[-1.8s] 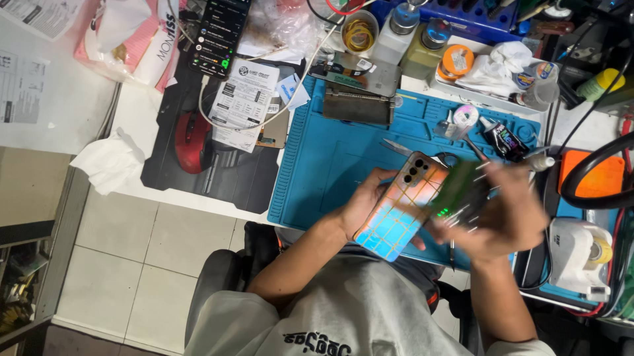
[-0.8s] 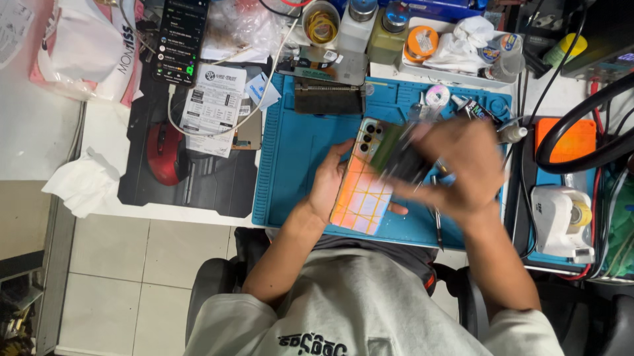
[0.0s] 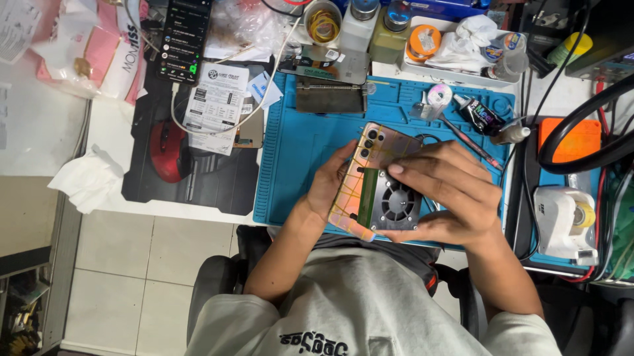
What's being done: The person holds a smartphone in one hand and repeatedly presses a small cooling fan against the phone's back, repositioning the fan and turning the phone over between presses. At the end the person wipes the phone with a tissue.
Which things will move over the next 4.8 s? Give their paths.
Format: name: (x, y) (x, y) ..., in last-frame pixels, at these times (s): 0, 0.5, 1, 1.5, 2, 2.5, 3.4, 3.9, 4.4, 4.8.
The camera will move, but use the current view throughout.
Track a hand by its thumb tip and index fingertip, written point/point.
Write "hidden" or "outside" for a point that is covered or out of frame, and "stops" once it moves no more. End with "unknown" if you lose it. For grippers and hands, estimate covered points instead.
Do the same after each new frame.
iridescent smartphone wrapped in yellow rubber bands: (371, 181) (371, 188) (374, 174) (374, 182) (371, 182) (369, 189) (367, 186) (376, 182) (372, 167) (373, 166)
small green and black cooling fan: (390, 200) (402, 176) (448, 148) (477, 165) (516, 180) (527, 188) (521, 185) (519, 178) (514, 168) (512, 168)
left hand: (356, 140)/(392, 151) (360, 146)/(394, 155) (350, 145)/(393, 144) (352, 151)/(401, 157) (348, 148)/(404, 151) (346, 146)/(411, 162) (337, 152)/(395, 159) (342, 158)/(397, 160) (344, 161)/(377, 139) (344, 165)/(378, 139)
right hand: (382, 221)/(408, 159) (382, 200)/(420, 147) (412, 175)/(471, 113) (452, 192)/(517, 121) (471, 217)/(568, 145) (481, 232)/(586, 153) (476, 228)/(577, 150) (480, 220)/(573, 142) (480, 205)/(563, 134) (478, 204)/(561, 133)

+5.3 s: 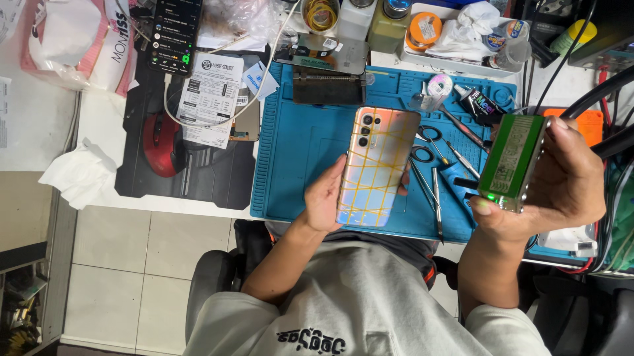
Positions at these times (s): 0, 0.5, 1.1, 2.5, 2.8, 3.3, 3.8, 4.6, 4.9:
iridescent smartphone wrapped in yellow rubber bands: (377, 167) (377, 165) (381, 171) (374, 168) (384, 176) (391, 177) (383, 170) (388, 175) (373, 162)
small green and black cooling fan: (515, 162) (448, 233) (404, 183) (382, 239) (468, 146) (490, 144) (436, 228) (405, 205) (390, 210)
left hand: (341, 153)/(395, 152) (343, 145)/(394, 147) (348, 147)/(393, 149) (360, 169)/(379, 138) (371, 174)/(389, 144) (359, 147)/(413, 157) (355, 139)/(408, 146) (358, 161)/(390, 135) (344, 149)/(387, 145)
right hand: (479, 200)/(564, 129) (453, 269)/(470, 177) (392, 218)/(413, 158) (386, 258)/(396, 198) (424, 182)/(486, 127) (445, 175)/(520, 115) (412, 257)/(456, 185) (396, 233)/(430, 171) (385, 236)/(405, 181)

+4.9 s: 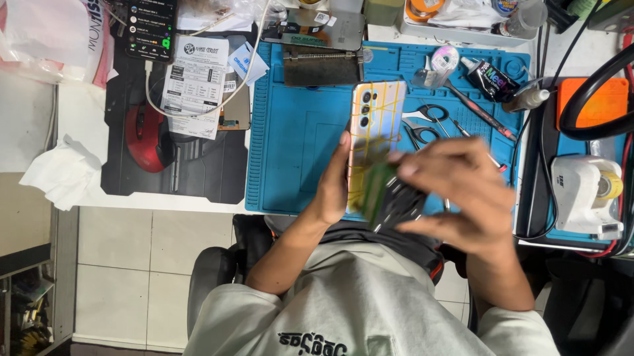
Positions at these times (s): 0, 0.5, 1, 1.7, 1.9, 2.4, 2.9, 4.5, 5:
iridescent smartphone wrapped in yellow rubber bands: (374, 146) (364, 139) (392, 175) (395, 155) (376, 146) (381, 149) (391, 155) hidden hidden
small green and black cooling fan: (394, 197) (369, 223) (418, 157) (393, 207) (387, 227) (374, 249) (376, 224) hidden hidden
left hand: (343, 135)/(389, 128) (330, 124)/(384, 121) (373, 165)/(407, 144) (367, 145)/(406, 139) (346, 132)/(391, 131) (350, 131)/(398, 133) (360, 141)/(405, 140) unknown
right hand: (390, 226)/(409, 165) (383, 249)/(377, 187) (403, 197)/(436, 128) (399, 235)/(405, 163) (400, 255)/(384, 189) (391, 265)/(372, 203) (388, 245)/(385, 177) unknown

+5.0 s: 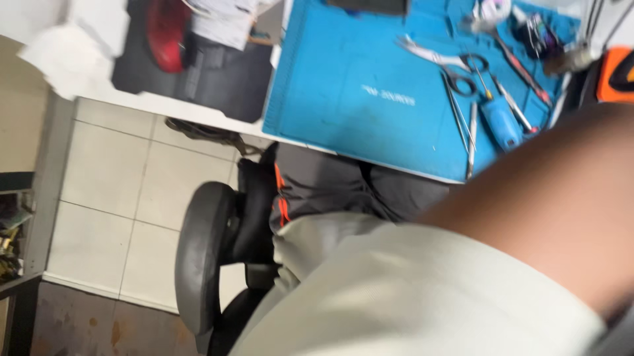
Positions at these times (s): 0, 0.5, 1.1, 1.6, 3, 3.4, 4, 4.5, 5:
iridescent smartphone wrapped in yellow rubber bands: hidden (575, 136) (390, 110) (407, 92) (376, 78) (373, 66) (385, 76) (392, 80) (414, 99)
small green and black cooling fan: hidden hidden (456, 79) (453, 116) (483, 126) (474, 155) (505, 184) (469, 167) (459, 120)

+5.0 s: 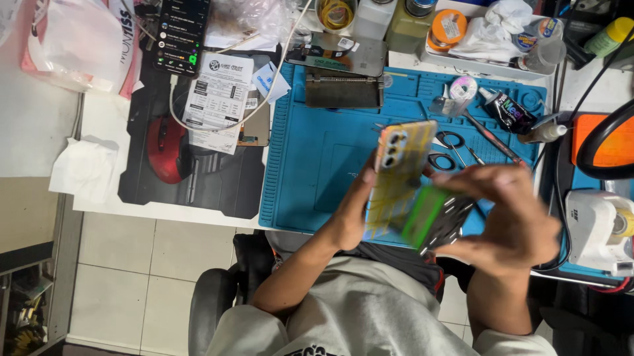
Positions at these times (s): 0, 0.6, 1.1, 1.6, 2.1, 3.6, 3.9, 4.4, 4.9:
iridescent smartphone wrapped in yellow rubber bands: (397, 180) (395, 183) (379, 179) (396, 176) (388, 171) (382, 174) (380, 174) (378, 173) (371, 166)
small green and black cooling fan: (437, 219) (403, 226) (412, 225) (457, 201) (505, 167) (485, 191) (483, 195) (483, 194) (392, 238)
left hand: (367, 169)/(414, 149) (368, 173)/(407, 146) (376, 169)/(391, 144) (373, 159)/(380, 127) (355, 166)/(367, 130) (414, 191)/(373, 144) (411, 186)/(373, 142) (407, 184)/(369, 138) (367, 161)/(380, 124)
right hand: (427, 251)/(499, 169) (398, 253)/(450, 183) (406, 248)/(473, 169) (429, 231)/(520, 152) (456, 206)/(570, 133) (449, 220)/(576, 141) (446, 221)/(572, 144) (446, 222)/(571, 144) (394, 262)/(417, 182)

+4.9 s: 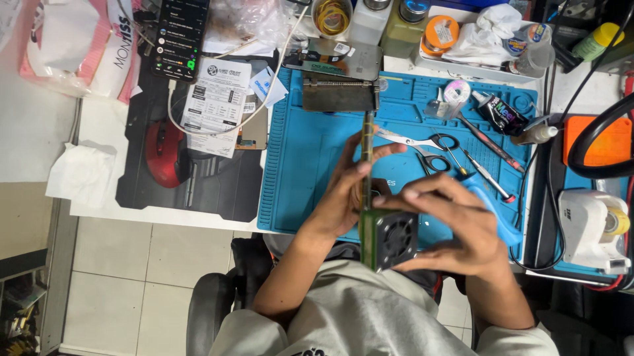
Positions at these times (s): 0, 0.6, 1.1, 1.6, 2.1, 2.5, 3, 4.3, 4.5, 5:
iridescent smartphone wrapped in yellow rubber bands: (368, 168) (374, 176) (386, 174) (384, 183) (390, 193) (380, 195) (379, 195) (386, 189) (377, 183) (382, 182)
small green and black cooling fan: (389, 239) (381, 231) (373, 238) (420, 194) (492, 151) (510, 158) (487, 176) (428, 204) (438, 190) (414, 195)
left hand: (364, 163)/(376, 127) (348, 149)/(404, 153) (354, 157)/(402, 159) (360, 165)/(395, 168) (365, 158)/(425, 160) (357, 156)/(417, 159) (352, 159)/(413, 170) (350, 164)/(389, 175) (342, 171)/(383, 170) (350, 169)/(389, 174)
right hand: (392, 263)/(414, 183) (386, 257)/(407, 182) (382, 260)/(388, 189) (410, 228)/(449, 137) (462, 218)/(557, 111) (492, 223)/(568, 108) (476, 225)/(553, 114) (420, 248)/(481, 140) (419, 240)/(481, 131) (404, 233)/(438, 140)

